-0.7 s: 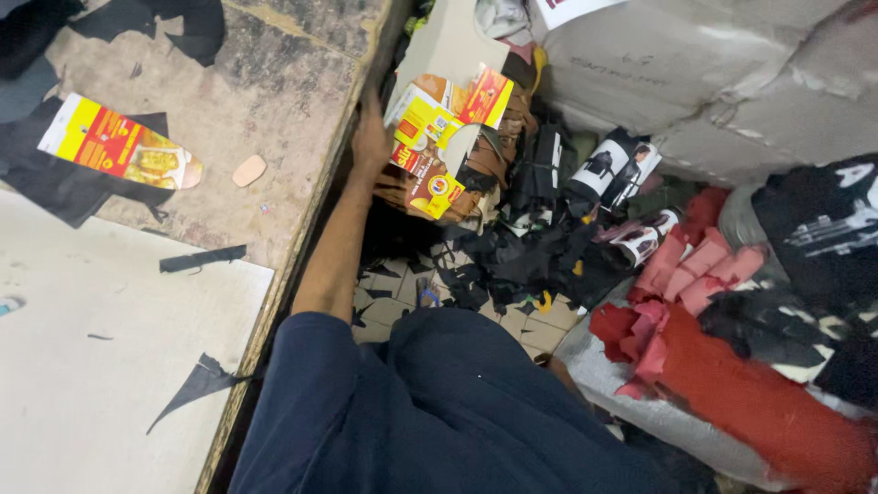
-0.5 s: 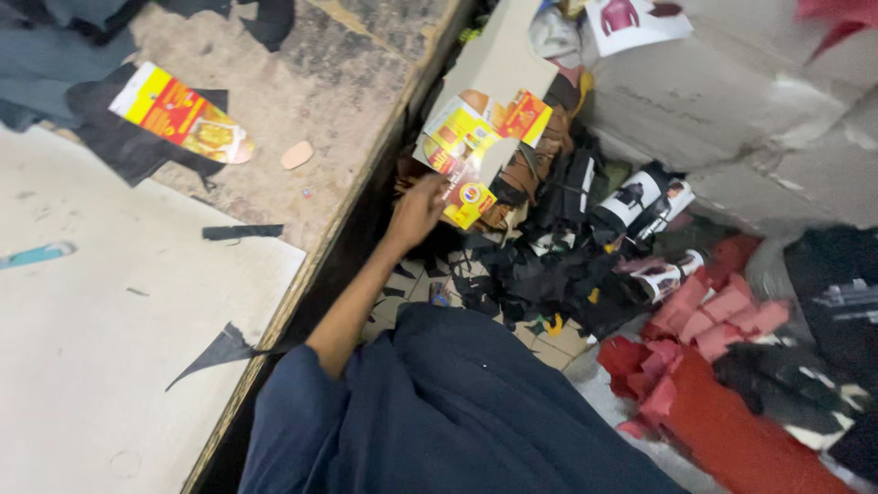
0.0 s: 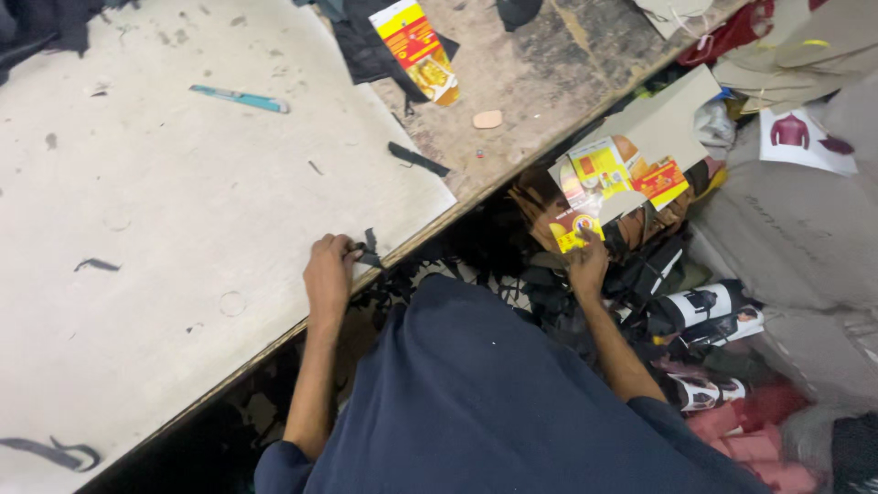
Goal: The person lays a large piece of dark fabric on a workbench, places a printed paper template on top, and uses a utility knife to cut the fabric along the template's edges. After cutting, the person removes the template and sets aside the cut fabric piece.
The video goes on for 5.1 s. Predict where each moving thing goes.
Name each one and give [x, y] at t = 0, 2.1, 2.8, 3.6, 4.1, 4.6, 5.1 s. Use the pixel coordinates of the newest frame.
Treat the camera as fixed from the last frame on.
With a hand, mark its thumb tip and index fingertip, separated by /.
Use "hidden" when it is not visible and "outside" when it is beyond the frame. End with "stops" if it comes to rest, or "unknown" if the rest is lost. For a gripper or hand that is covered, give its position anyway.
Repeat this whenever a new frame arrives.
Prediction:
red and yellow printed paper template: [416, 52] [416, 52] [470, 22] outside stops
bunch of cut black fabric pieces: [377, 55] [366, 6] [382, 20] [367, 4] [361, 17] [386, 50] [384, 68]
left hand: [358, 251]/[350, 245] [370, 39]/[336, 23] [410, 53]/[398, 48] [348, 52]/[331, 40] [360, 38]/[340, 34] [374, 65]/[371, 62] [388, 86]/[368, 70]
right hand: [572, 246]/[580, 226] outside [481, 2]/outside outside outside [407, 62]/[403, 49] [419, 104]/[412, 59]

